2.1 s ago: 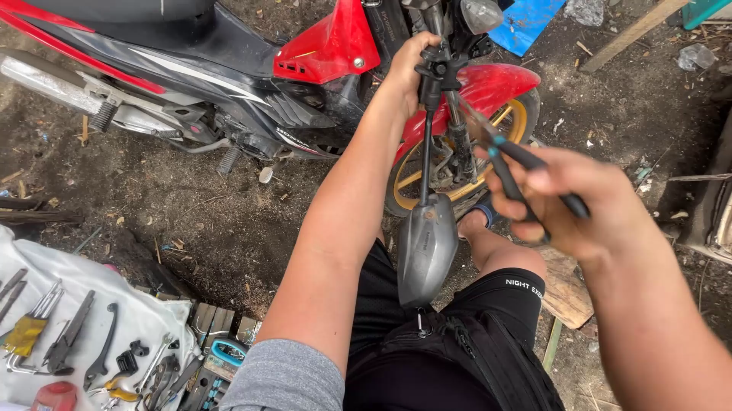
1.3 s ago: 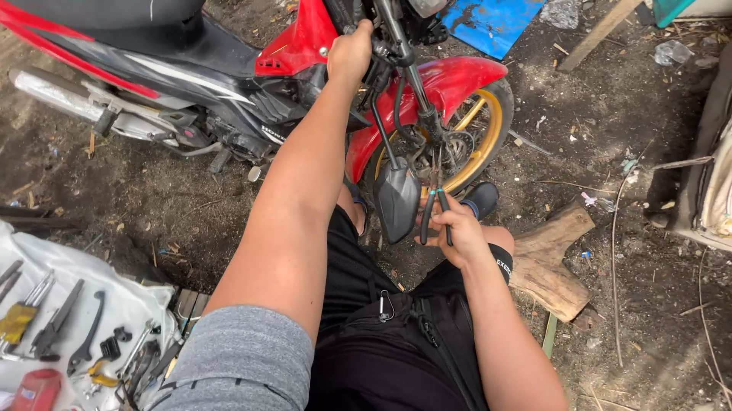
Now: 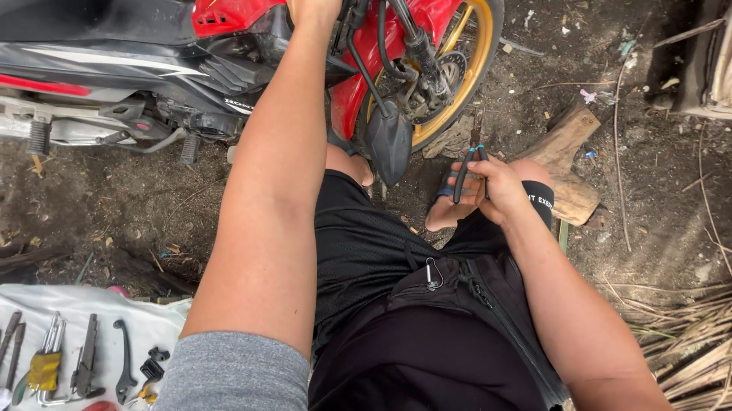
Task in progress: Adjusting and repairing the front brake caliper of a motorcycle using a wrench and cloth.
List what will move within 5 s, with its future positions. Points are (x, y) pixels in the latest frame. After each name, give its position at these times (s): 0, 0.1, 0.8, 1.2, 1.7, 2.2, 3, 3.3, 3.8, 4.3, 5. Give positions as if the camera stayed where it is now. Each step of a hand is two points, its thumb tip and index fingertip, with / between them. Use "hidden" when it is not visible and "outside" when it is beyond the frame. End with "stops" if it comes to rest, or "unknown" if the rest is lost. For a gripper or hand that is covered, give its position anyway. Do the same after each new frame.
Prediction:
black and teal long-nose pliers: (475, 154) (473, 149) (218, 293) (169, 391) outside outside stops
black ratchet wrench: (199, 401) (199, 401) (199, 401) (199, 401) (199, 401) (199, 401) (199, 401) (199, 401) (201, 410) (195, 361) (173, 378)
motorcycle steering assembly with red fender and gold wheel: (419, 51) (416, 49) (410, 68) stops
left hand: outside/(335, 15) outside/(341, 19) (243, 267)/(236, 249) (194, 388)/(181, 381) outside (228, 384)/(205, 398) (224, 364)/(210, 361) (217, 357)/(204, 351) (218, 361)/(206, 353) (203, 367)/(186, 357) (178, 382)/(169, 369)
right hand: (468, 166)/(463, 153) (466, 163)/(462, 150) (271, 323)/(230, 258) (297, 287)/(288, 263) (300, 288)/(293, 274) (302, 276)/(293, 262) (305, 275)/(296, 261) (303, 276)/(294, 263) (299, 280)/(292, 265) (301, 290)/(289, 271) (310, 276)/(299, 260)

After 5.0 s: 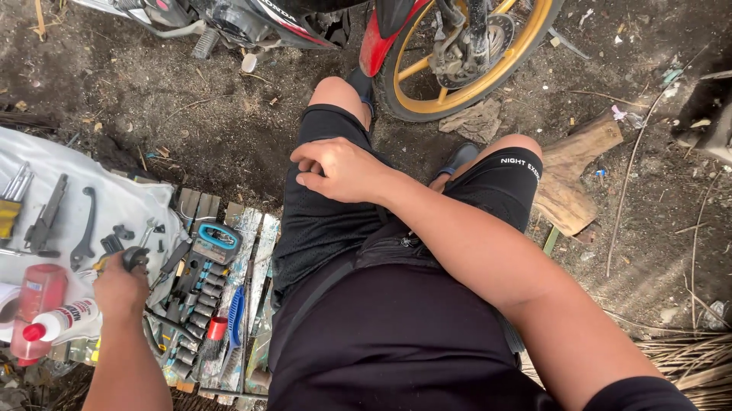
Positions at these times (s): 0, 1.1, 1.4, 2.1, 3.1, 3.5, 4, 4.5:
black ratchet wrench: (133, 261) outside (190, 224) (244, 310) (271, 288) (271, 288) (271, 288) (258, 298)
steel socket: hidden hidden hidden hidden hidden (187, 239) (160, 269) hidden
socket holder with blue handle: (201, 295) (201, 295) (201, 295) (213, 275) (215, 259) (204, 284) (206, 248) (206, 248)
left hand: (136, 266)/(130, 252) (71, 276)/(52, 266) (229, 285)/(198, 267) (220, 309)/(197, 273) (208, 291)/(193, 272) (189, 272)/(170, 263) (157, 276)/(161, 260) (185, 265)/(185, 253)
right hand: (301, 177)/(293, 161) (176, 268)/(134, 234) (238, 212)/(242, 204) (242, 282)/(240, 274) (207, 294)/(200, 290) (196, 253)/(184, 233) (282, 264)/(275, 256) (271, 271)/(256, 271)

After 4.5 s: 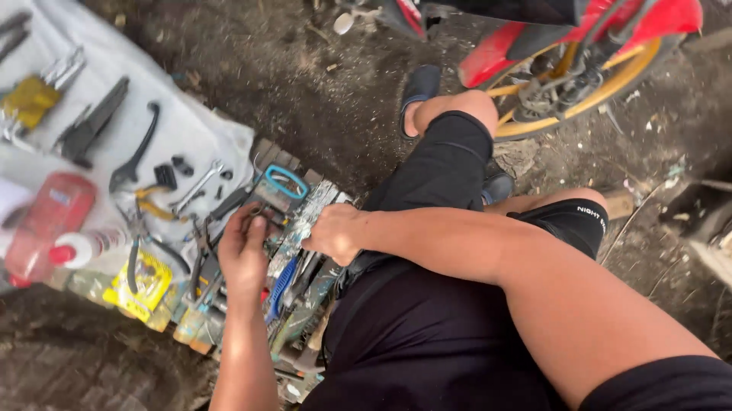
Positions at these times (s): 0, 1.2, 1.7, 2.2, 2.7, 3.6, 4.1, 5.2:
black ratchet wrench: (307, 272) (616, 174) (602, 172) (600, 165) (597, 152) (577, 117) (566, 125) (564, 126)
steel socket: hidden (587, 132) (572, 133) (578, 143) (589, 133) hidden hidden (541, 114)
left hand: (258, 221)/(258, 208) (588, 127)/(589, 118) (570, 126)/(570, 121) (582, 137)/(579, 131) (581, 127)/(584, 127) (546, 106)/(537, 115) (538, 108)/(531, 116) (558, 126)/(524, 124)
right hand: (332, 250)/(311, 244) (627, 166)/(605, 166) (632, 160)/(622, 139) (624, 161)/(604, 141) (607, 149)/(600, 139) (559, 130)/(569, 110) (560, 129)/(580, 104) (598, 124)/(601, 121)

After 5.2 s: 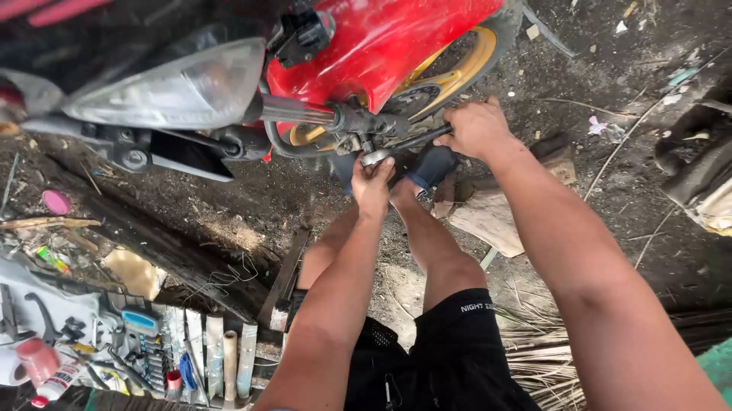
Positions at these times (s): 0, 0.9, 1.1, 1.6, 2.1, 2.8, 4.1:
black ratchet wrench: (409, 142) (419, 134) (423, 133) (425, 123) (425, 109) (422, 114) (434, 112)
steel socket: (367, 146) (382, 138) (380, 136) hidden hidden hidden hidden
left hand: (391, 155)/(365, 150) (409, 144)/(381, 143) (404, 152)/(380, 147) (412, 133)/(391, 138) (405, 131)/(389, 127) (361, 138)/(372, 136) (362, 138)/(372, 133)
right hand: (438, 140)/(449, 127) (450, 121)/(458, 111) (452, 125)/(463, 113) (452, 116)/(465, 101) (454, 105)/(475, 95) (452, 100)/(475, 99) (446, 103)/(484, 101)

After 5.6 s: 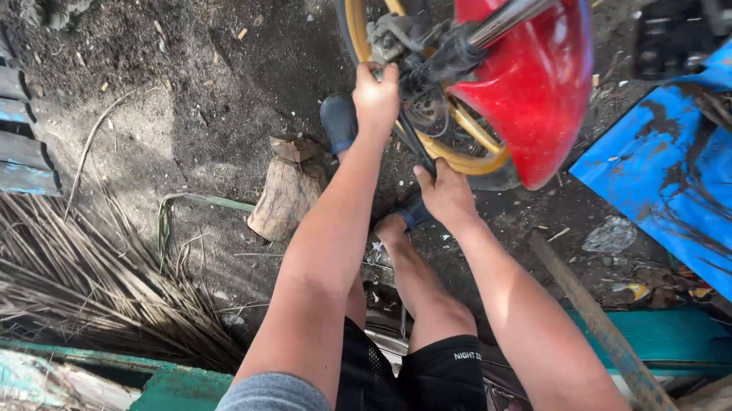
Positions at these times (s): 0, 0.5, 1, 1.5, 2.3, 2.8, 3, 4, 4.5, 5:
black ratchet wrench: (412, 137) (374, 150) (390, 125) (383, 128) (398, 131) (398, 132) (397, 132) (392, 137) (399, 123) (399, 123)
left hand: (391, 68)/(385, 71) (346, 104)/(329, 110) (375, 79)/(370, 82) (375, 70)/(372, 77) (373, 72)/(376, 81) (367, 72)/(372, 79) (366, 72)/(371, 79) (376, 73)/(376, 83) (366, 66)/(373, 82) (373, 71)/(371, 79)
right hand: (417, 166)/(433, 169) (398, 178)/(408, 176) (401, 153)/(413, 147) (388, 160)/(385, 166) (409, 149)/(413, 175) (409, 146)/(417, 164) (408, 145)/(416, 171) (393, 163)/(403, 165) (417, 148)/(431, 141) (410, 151)/(436, 140)

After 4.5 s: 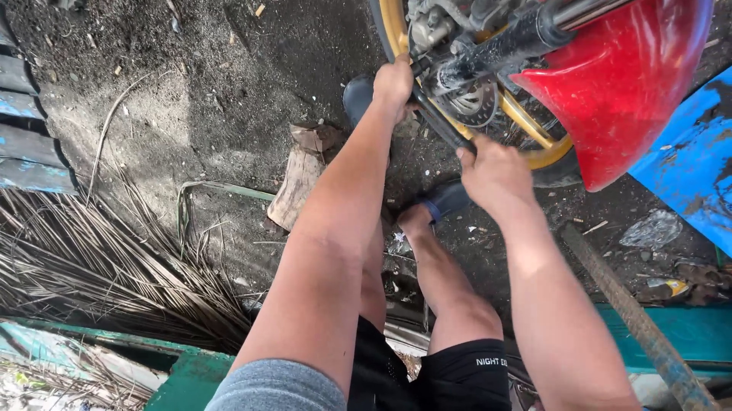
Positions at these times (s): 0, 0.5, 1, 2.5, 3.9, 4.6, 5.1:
black ratchet wrench: (437, 119) (438, 119) (430, 132) (440, 120) (428, 121) (420, 113) (439, 118)
left hand: (401, 53)/(405, 70) (408, 58)/(404, 67) (421, 66)/(410, 64) (403, 48)/(405, 70) (411, 42)/(402, 46) (422, 46)/(408, 39) (418, 46)/(407, 45)
right hand: (460, 150)/(474, 140) (452, 154)/(481, 140) (426, 175)/(435, 160) (455, 165)/(459, 133) (425, 169)/(435, 156) (412, 157)/(422, 140) (439, 177)/(450, 145)

